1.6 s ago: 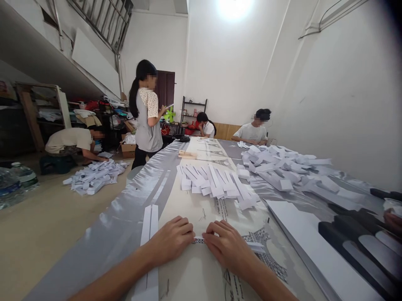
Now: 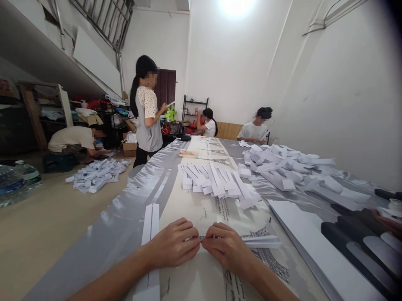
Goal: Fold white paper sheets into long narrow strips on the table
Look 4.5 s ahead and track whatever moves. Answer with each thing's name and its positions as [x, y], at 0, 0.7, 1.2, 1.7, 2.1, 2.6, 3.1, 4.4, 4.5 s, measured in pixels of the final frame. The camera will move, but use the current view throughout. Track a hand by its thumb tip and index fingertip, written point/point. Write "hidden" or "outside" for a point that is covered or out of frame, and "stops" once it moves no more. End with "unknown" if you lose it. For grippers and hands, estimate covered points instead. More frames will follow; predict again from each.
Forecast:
folded white paper strip: [210, 237] [205, 236] [204, 229] [201, 227] [200, 231] [197, 231] [186, 229] [187, 211] [189, 214]
left hand: [199, 245]/[197, 248] [191, 232]/[188, 238] [190, 222]/[190, 229] [185, 220]/[183, 227] [187, 223]/[186, 230] [188, 224]/[188, 230] [190, 226]/[188, 233] [174, 206]/[168, 214] [175, 209]/[170, 215]
right hand: [203, 242]/[204, 253] [210, 234]/[209, 241] [216, 230]/[216, 238] [219, 228]/[219, 236] [216, 231]/[218, 243] [213, 232]/[212, 241] [212, 232]/[212, 243] [231, 209]/[232, 220] [229, 211]/[225, 217]

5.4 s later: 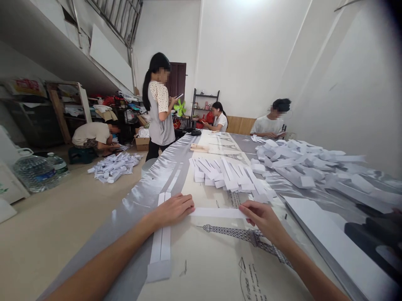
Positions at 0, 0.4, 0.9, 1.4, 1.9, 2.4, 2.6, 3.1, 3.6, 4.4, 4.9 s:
folded white paper strip: [207, 213] [211, 208] [215, 206] [217, 199] [221, 204] [228, 216] [230, 222] [230, 216] [198, 225] [205, 220] [203, 223]
folded white paper strip: [162, 234] [162, 234] [162, 234] [162, 234] [162, 234] [162, 234] [162, 234] [162, 234] [162, 234] [170, 230] [185, 216]
left hand: [195, 209]/[192, 211] [197, 212]/[203, 205] [196, 208]/[199, 205] [194, 205]/[196, 205] [223, 221]/[215, 223] [226, 251]/[222, 259] [224, 265]/[218, 272] [205, 238]/[200, 243] [179, 187]/[174, 193] [179, 201]/[180, 209] [188, 204]/[192, 197]
right hand: [241, 206]/[241, 215] [245, 200]/[244, 210] [244, 199]/[243, 209] [258, 190]/[247, 199] [223, 219]/[215, 219] [230, 209]/[226, 215] [235, 205]/[230, 206] [259, 193]/[258, 192] [223, 266]/[208, 235] [213, 252]/[209, 239] [211, 256]/[206, 242]

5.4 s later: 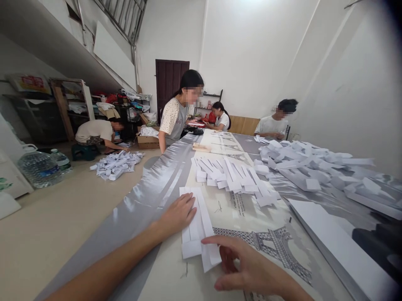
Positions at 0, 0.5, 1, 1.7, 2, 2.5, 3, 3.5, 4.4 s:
right hand: [216, 287]/[203, 246] [216, 261]/[215, 270] [215, 259]/[209, 265] [213, 263]/[206, 267] [212, 261]/[204, 265] [208, 263]/[206, 267] [207, 250]/[208, 262] [206, 256]/[206, 264] [202, 249]/[205, 258]

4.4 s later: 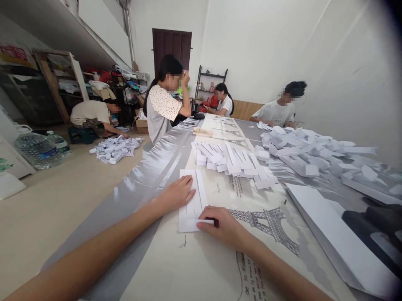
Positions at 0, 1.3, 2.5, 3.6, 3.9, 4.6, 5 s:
folded white paper strip: [200, 200] [200, 199] [198, 197] [199, 197] [199, 196] [205, 190] [204, 192]
left hand: [195, 189]/[195, 183] [196, 188]/[199, 187] [203, 225]/[201, 221] [201, 225]/[200, 222] [203, 226]/[201, 224] [214, 219]/[203, 215] [216, 221]/[207, 218]
right hand: [200, 224]/[202, 232] [200, 225]/[208, 221] [216, 225]/[219, 229] [217, 225]/[218, 234] [220, 225]/[212, 228] [222, 215]/[214, 219] [222, 216]/[217, 224]

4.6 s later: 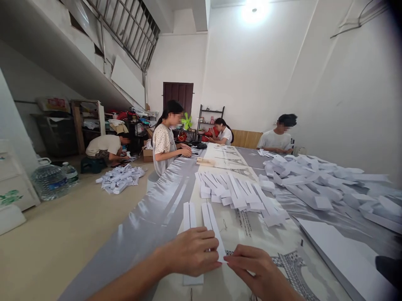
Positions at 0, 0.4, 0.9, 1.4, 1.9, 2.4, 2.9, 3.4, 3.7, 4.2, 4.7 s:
folded white paper strip: [212, 229] [211, 231] [211, 232] [209, 231] [205, 230] [205, 240] [218, 225] [215, 225] [215, 221] [218, 225] [230, 227]
left hand: [223, 266]/[211, 261] [225, 269]/[215, 264] [225, 267]/[219, 265] [224, 265]/[222, 264] [225, 265]/[223, 266] [204, 230]/[213, 233] [189, 215]/[194, 220] [182, 213]/[190, 215] [184, 213]/[190, 214] [182, 214]/[194, 213] [198, 222]/[209, 221]
right hand: [232, 262]/[224, 267] [232, 262]/[227, 274] [237, 261]/[232, 268] [238, 262]/[234, 272] [239, 261]/[237, 274] [247, 255]/[239, 256] [257, 233]/[249, 232] [254, 235]/[244, 231] [251, 231]/[245, 229] [256, 228]/[249, 223] [271, 216]/[260, 223]

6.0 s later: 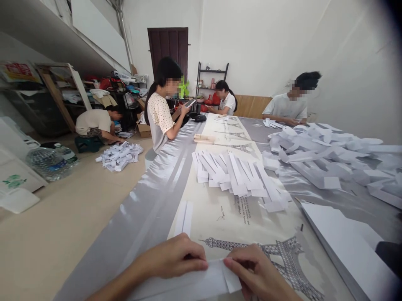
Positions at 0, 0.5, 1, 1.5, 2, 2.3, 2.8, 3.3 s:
folded white paper strip: [185, 283] [212, 251] [210, 230] [210, 222] [209, 220] [211, 215] hidden hidden
left hand: [208, 268]/[200, 277] [187, 238]/[183, 243] [179, 207]/[175, 213] [173, 197]/[173, 203] [177, 199]/[178, 205] [177, 200]/[179, 202] [185, 211]/[188, 209] [184, 214]/[190, 211]
right hand: [222, 260]/[237, 285] [251, 234]/[274, 258] [251, 233]/[263, 258] [253, 231]/[249, 239] [251, 235]/[242, 217] [253, 230]/[248, 228] [265, 209]/[266, 196] [292, 211]/[296, 199]

